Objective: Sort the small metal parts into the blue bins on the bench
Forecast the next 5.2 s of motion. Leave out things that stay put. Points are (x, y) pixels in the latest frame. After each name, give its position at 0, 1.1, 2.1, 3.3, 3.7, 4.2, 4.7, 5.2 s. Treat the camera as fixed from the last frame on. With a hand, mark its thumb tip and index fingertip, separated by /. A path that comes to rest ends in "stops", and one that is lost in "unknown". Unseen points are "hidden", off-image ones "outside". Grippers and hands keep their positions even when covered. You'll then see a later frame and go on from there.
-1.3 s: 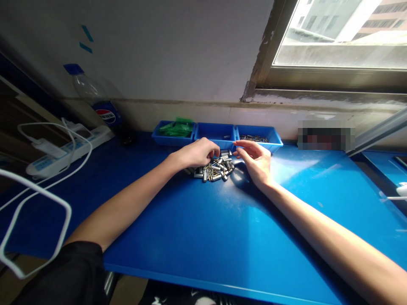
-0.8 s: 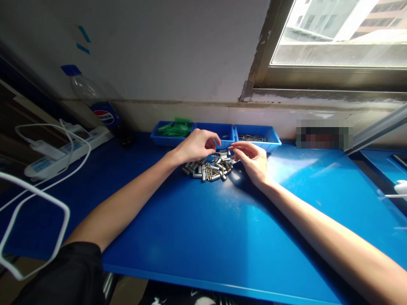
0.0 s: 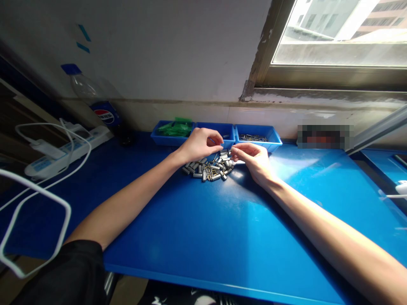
left hand: (224, 150)/(223, 147) (212, 159)/(218, 159) (217, 153)/(220, 150) (218, 161)/(227, 150) (213, 159)/(225, 150) (211, 156)/(226, 148) (231, 150)/(225, 149) (236, 152)/(229, 151)
right hand: (233, 150)/(232, 150) (240, 146)/(239, 143) (238, 148)/(236, 146) (242, 145)/(246, 133) (239, 147)/(241, 139) (238, 148)/(238, 142) (233, 151)/(233, 147) (233, 151)/(234, 149)

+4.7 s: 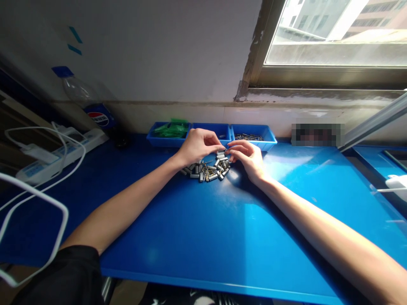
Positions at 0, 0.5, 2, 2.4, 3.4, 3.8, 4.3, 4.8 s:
short silver metal cylinder: hidden hidden (220, 150) (219, 137) stops
left hand: (227, 149)/(221, 149) (232, 151)/(225, 151) (221, 155)/(222, 149) (221, 140)/(218, 139) (209, 171)/(214, 165) (214, 168)/(216, 167) (220, 165)/(224, 156) (219, 160)/(222, 161)
right hand: (229, 151)/(229, 147) (229, 151)/(230, 148) (223, 157)/(222, 150) (227, 151)/(226, 148) (222, 170)/(223, 169) (224, 168)/(224, 166) (232, 162)/(230, 158) (231, 162)/(230, 158)

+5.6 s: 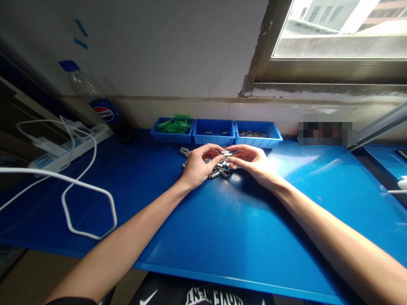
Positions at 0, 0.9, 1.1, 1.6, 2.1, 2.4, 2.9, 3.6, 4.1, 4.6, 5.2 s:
thin metal pin: hidden hidden hidden hidden hidden hidden hidden hidden hidden (228, 152) (249, 128)
left hand: (225, 156)/(223, 152) (220, 159)/(222, 161) (222, 160)/(222, 162) (223, 155)/(221, 157) (229, 158)/(224, 154) (229, 159)/(226, 157) (221, 158)/(223, 160) (224, 160)/(224, 163) (220, 159)/(220, 163) (226, 154)/(227, 152) (218, 156)/(222, 154)
right hand: (230, 160)/(227, 152) (246, 147)/(247, 141) (247, 147)/(246, 142) (244, 148)/(243, 145) (230, 163)/(227, 154) (234, 157)/(231, 154) (248, 144)/(252, 131) (245, 149)/(243, 143) (245, 150)/(242, 143) (238, 152)/(236, 147) (244, 146)/(249, 133)

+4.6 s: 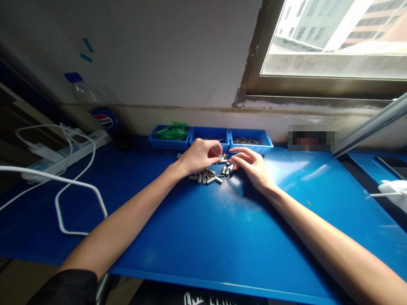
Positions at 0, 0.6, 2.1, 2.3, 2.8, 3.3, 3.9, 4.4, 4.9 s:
thin metal pin: (223, 158) (242, 136) hidden hidden hidden hidden hidden hidden hidden
left hand: (221, 160)/(222, 158) (214, 162)/(217, 160) (211, 146)/(211, 146) (204, 166)/(210, 164) (189, 166)/(200, 167) (216, 166)/(221, 158) (221, 163)/(221, 158) (209, 176)/(214, 174) (211, 174)/(213, 174)
right hand: (232, 159)/(231, 153) (238, 153)/(242, 140) (232, 157)/(231, 156) (232, 158)/(230, 156) (231, 158)/(230, 156) (227, 166)/(225, 157) (228, 165)/(226, 162) (232, 159)/(233, 148) (222, 178)/(218, 176)

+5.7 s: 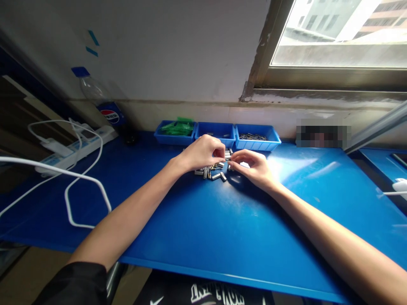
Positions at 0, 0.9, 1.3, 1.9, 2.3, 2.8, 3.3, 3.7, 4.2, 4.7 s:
thin metal pin: hidden hidden (218, 151) (229, 154) (241, 138) hidden hidden hidden hidden hidden
thin metal pin: hidden hidden hidden hidden hidden hidden (223, 151) (228, 154) (236, 152) hidden
left hand: (224, 161)/(223, 162) (210, 166)/(216, 168) (218, 155)/(218, 151) (227, 155)/(225, 150) (217, 164)/(222, 166) (215, 165)/(217, 168) (222, 154)/(223, 151) (225, 154)/(226, 152) (228, 159)/(227, 158) (217, 165)/(221, 168)
right hand: (229, 165)/(231, 160) (239, 153)/(240, 143) (236, 156)/(236, 150) (235, 160)/(233, 152) (243, 149)/(244, 139) (243, 150)/(243, 139) (239, 154)/(238, 146) (235, 160)/(232, 151) (239, 153)/(238, 150) (245, 148)/(246, 138)

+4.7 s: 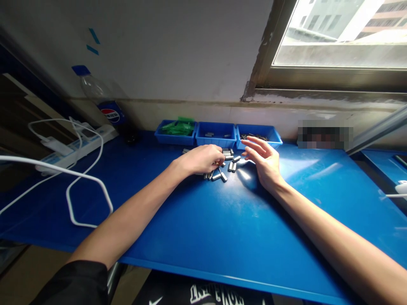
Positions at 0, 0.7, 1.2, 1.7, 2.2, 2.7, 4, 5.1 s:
thin metal pin: hidden hidden hidden hidden (218, 149) (230, 152) hidden hidden
left hand: (218, 165)/(221, 168) (226, 154)/(228, 151) (225, 160)/(225, 155) (212, 162)/(218, 161) (216, 153)/(220, 150) (230, 153)/(226, 149) (211, 172)/(215, 176) (232, 158)/(229, 154)
right hand: (246, 149)/(247, 138) (240, 155)/(239, 147) (240, 154)/(239, 149) (243, 151)/(244, 141) (242, 152)/(241, 144) (237, 159)/(235, 149) (243, 152)/(244, 140) (237, 159)/(235, 154)

